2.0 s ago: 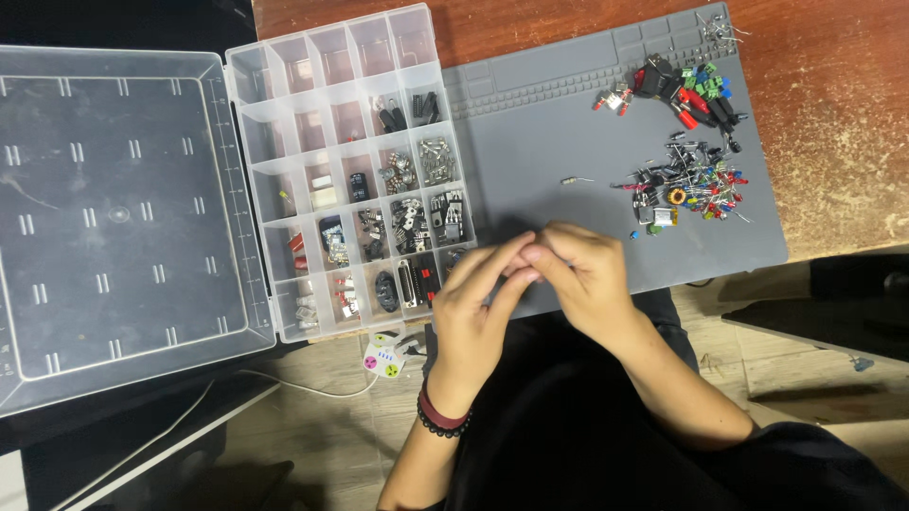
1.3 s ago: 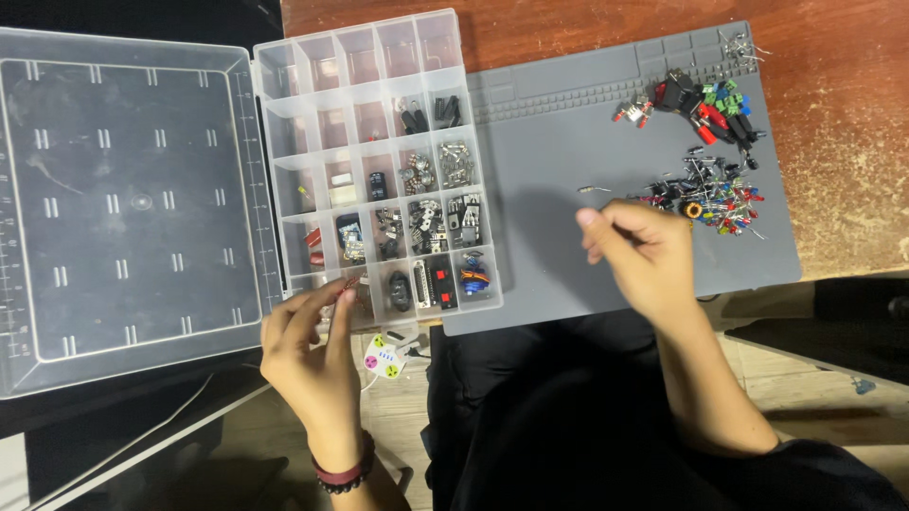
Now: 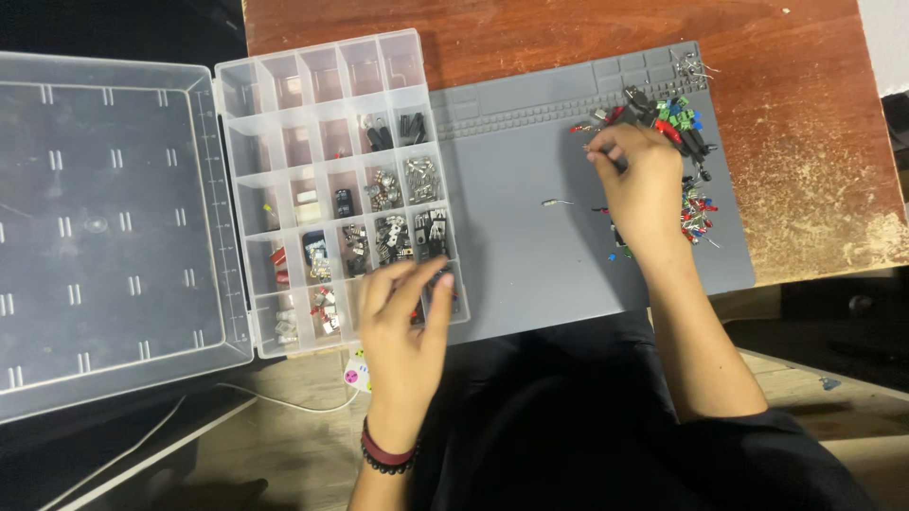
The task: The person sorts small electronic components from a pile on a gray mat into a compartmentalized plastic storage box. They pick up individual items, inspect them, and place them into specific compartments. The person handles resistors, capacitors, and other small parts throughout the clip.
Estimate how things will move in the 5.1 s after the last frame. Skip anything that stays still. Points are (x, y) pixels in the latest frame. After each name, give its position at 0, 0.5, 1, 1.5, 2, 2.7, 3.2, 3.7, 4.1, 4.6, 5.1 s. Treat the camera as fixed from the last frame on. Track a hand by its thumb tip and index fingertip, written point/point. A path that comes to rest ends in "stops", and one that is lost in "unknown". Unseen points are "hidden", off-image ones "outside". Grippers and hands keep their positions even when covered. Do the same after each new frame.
small red and silver switch: (589, 150) (545, 214) (530, 238) (519, 247) stops
left hand: (445, 278)/(441, 262) (529, 230)/(524, 209) (525, 242)/(528, 229) (515, 256)/(515, 236) stops
right hand: (592, 157)/(593, 149) (552, 214)/(555, 198) (519, 260)/(527, 220) (510, 258)/(515, 229) (514, 257)/(518, 238) (508, 259)/(511, 232) (515, 252)/(516, 236) stops

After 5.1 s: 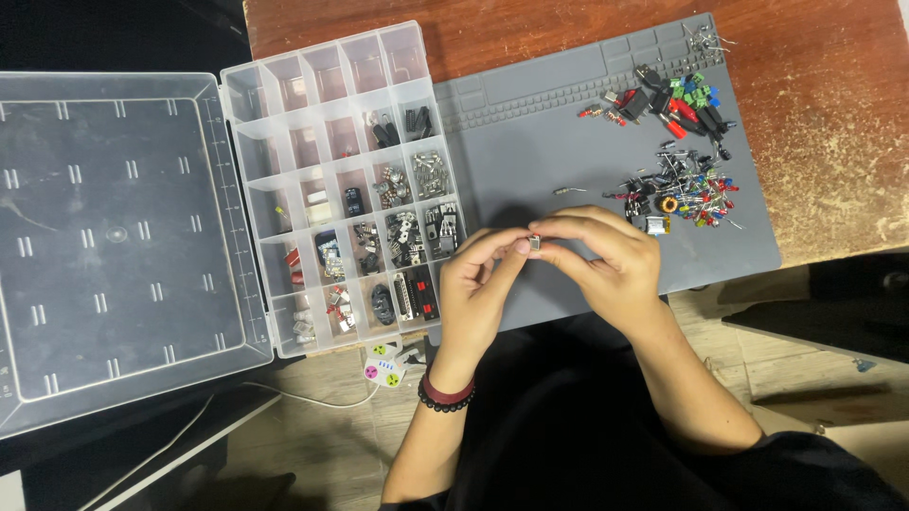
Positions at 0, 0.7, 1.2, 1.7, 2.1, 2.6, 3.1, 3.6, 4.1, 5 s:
small red and silver switch: (534, 243) (534, 241) (537, 242) (539, 244) (546, 245) (554, 244) (553, 246) (554, 247) (554, 251) (552, 275)
left hand: (528, 245)/(532, 230) (537, 251)/(540, 228) (531, 246)/(540, 225) (534, 249)/(543, 230) (560, 258)/(546, 240) (559, 259)/(552, 235) (562, 258)/(553, 241) (560, 259)/(553, 245) (562, 261)/(552, 245) (540, 280)/(564, 252)
right hand: (530, 244)/(534, 227) (527, 248)/(531, 230) (532, 243)/(536, 226) (533, 247)/(537, 228) (536, 251)/(543, 230) (543, 248)/(553, 232) (544, 250)/(552, 238) (542, 251)/(553, 236) (547, 251)/(552, 241) (546, 283)/(540, 262)

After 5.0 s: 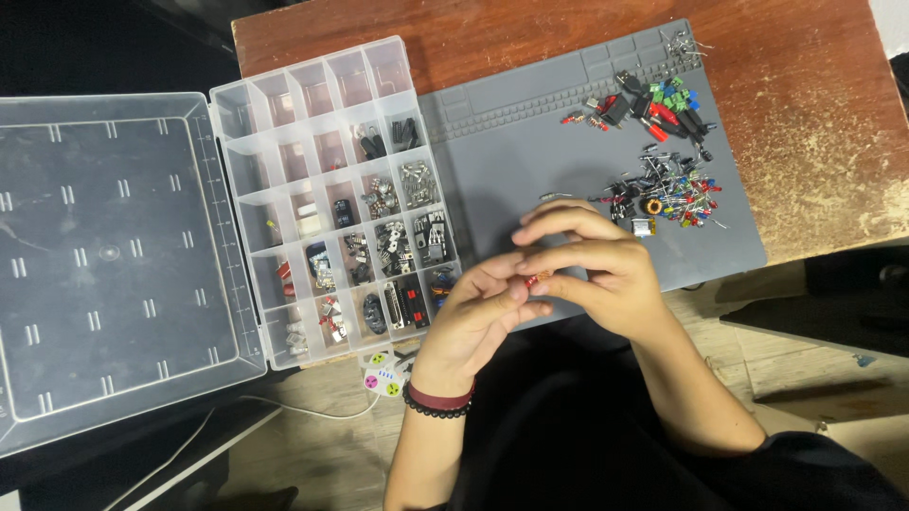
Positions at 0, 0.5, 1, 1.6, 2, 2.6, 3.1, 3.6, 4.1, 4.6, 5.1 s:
small red and silver switch: (535, 280) (536, 266) (541, 260) (540, 261) (540, 262) (541, 254) (538, 253) (541, 249) (549, 243) (539, 250) (534, 249)
left hand: (525, 285)/(548, 257) (522, 268)/(552, 249) (524, 263)/(549, 245) (524, 263)/(551, 248) (527, 263)/(551, 246) (529, 260)/(554, 242) (526, 257)/(547, 242) (532, 251)/(554, 238) (535, 242)/(558, 234) (529, 249)/(550, 239) (531, 251)/(543, 236)
right hand: (528, 288)/(522, 268) (527, 274)/(521, 257) (529, 269)/(532, 252) (528, 265)/(528, 253) (529, 265)/(528, 256) (534, 255)/(527, 251) (529, 256)/(522, 250) (532, 253)/(528, 249) (541, 245)/(537, 239) (529, 251)/(525, 244) (526, 252)/(521, 247)

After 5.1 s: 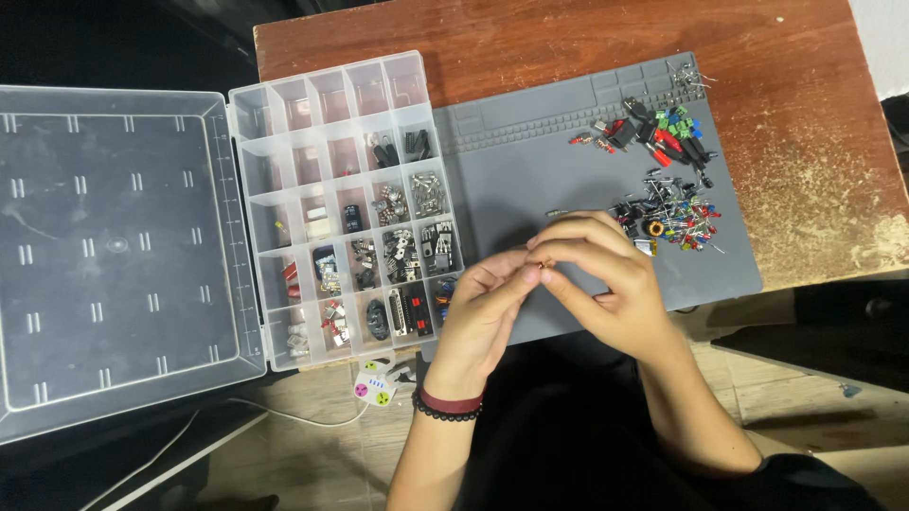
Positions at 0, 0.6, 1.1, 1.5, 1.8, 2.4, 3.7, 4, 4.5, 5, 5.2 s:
small red and silver switch: (544, 264) (556, 269) (546, 269) (545, 267) (549, 266) (562, 242) (542, 246) (539, 245) (527, 258) (441, 295) (335, 303)
left hand: (540, 265)/(552, 252) (555, 271)/(555, 254) (549, 272)/(555, 257) (546, 262)/(547, 249) (552, 264)/(550, 247) (543, 265)/(532, 229) (536, 259)/(540, 228) (534, 255)/(537, 224) (524, 269)/(522, 242) (454, 297)/(438, 278) (344, 312)/(328, 301)
right hand: (537, 266)/(532, 261) (550, 270)/(542, 263) (542, 269)/(536, 262) (537, 262)/(533, 252) (542, 259)/(539, 249) (555, 254)/(558, 229) (533, 260)/(531, 234) (534, 258)/(527, 234) (537, 249)/(524, 256) (525, 258)/(520, 253) (554, 243)/(551, 240)

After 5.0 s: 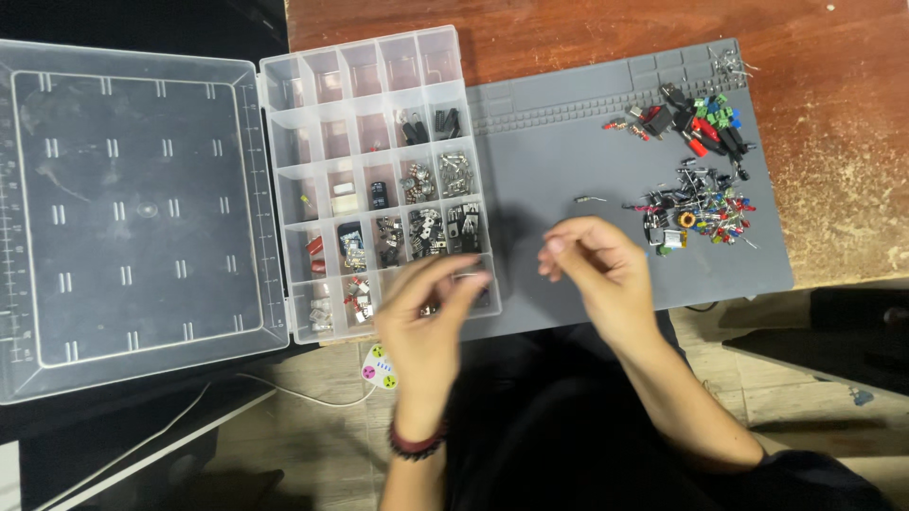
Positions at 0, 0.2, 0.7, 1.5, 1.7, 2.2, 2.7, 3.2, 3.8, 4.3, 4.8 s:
small red and silver switch: (472, 274) (362, 278) (356, 291) hidden hidden hidden hidden hidden hidden hidden hidden
small silver component with wire leads: (584, 199) (584, 199) (584, 199) (580, 211) (572, 229) (545, 260) (536, 260) (533, 265) (508, 247) (544, 260) (556, 250)
left hand: (484, 277)/(469, 257) (371, 288)/(355, 276) (351, 308)/(349, 283) (486, 282)/(483, 258) (541, 270)/(534, 240) (534, 262)/(540, 252) (540, 266)/(539, 244) (539, 267)/(536, 253) (508, 250)/(518, 235) (552, 270)/(542, 233) (544, 254)/(552, 245)
right hand: (554, 243)/(548, 237) (584, 229)/(581, 225) (687, 182)/(688, 183) (583, 219)/(582, 207) (575, 237)/(569, 205) (549, 261)/(544, 255) (545, 260)/(541, 259) (544, 262)/(539, 267) (548, 251)/(547, 253) (550, 260)/(548, 258) (561, 243)/(554, 243)

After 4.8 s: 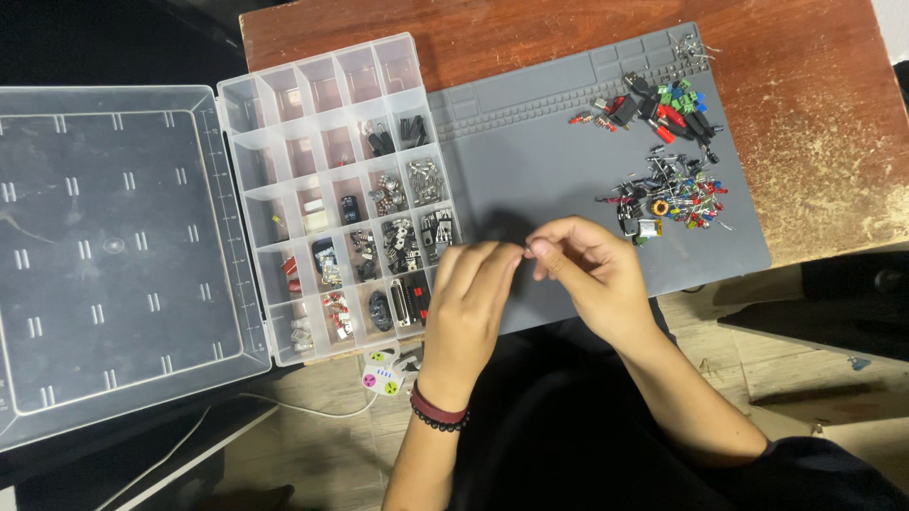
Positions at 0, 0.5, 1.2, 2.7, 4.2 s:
small silver component with wire leads: (527, 253) (529, 259) (523, 271) (513, 266) (524, 268)
left hand: (514, 259)/(521, 249) (520, 266)/(515, 251) (520, 273)/(521, 270) (506, 265)/(506, 265) (523, 273)/(525, 267)
right hand: (533, 244)/(526, 245) (529, 261)/(527, 245) (527, 273)/(530, 266) (524, 266)/(522, 262) (527, 265)/(522, 263)

